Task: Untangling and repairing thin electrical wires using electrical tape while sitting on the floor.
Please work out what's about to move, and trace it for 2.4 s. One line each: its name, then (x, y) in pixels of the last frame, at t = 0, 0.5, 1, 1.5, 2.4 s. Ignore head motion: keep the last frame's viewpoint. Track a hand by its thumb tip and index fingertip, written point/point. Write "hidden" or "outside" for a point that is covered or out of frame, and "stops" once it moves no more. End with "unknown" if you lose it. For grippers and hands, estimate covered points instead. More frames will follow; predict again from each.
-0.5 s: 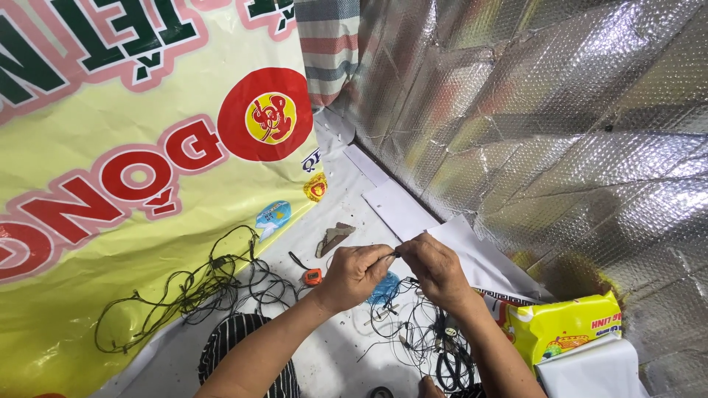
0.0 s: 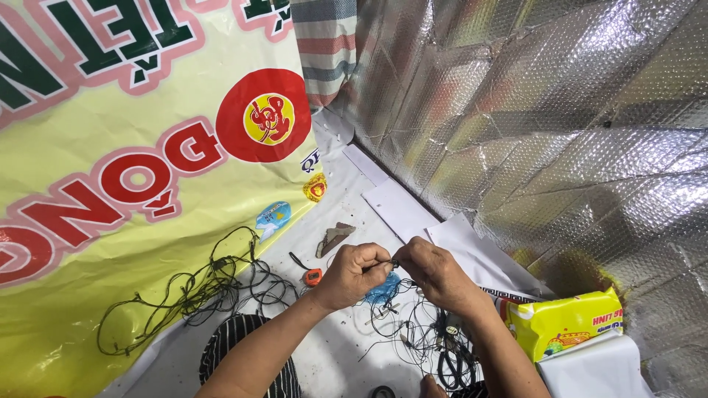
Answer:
left hand: (388, 268)/(389, 272) (385, 271)/(390, 271) (382, 266)/(386, 266) (385, 275)/(389, 279) (384, 282)/(390, 278)
right hand: (402, 262)/(395, 261) (401, 266)/(391, 262) (405, 269)/(396, 257) (398, 270)/(403, 283) (399, 280)/(401, 286)

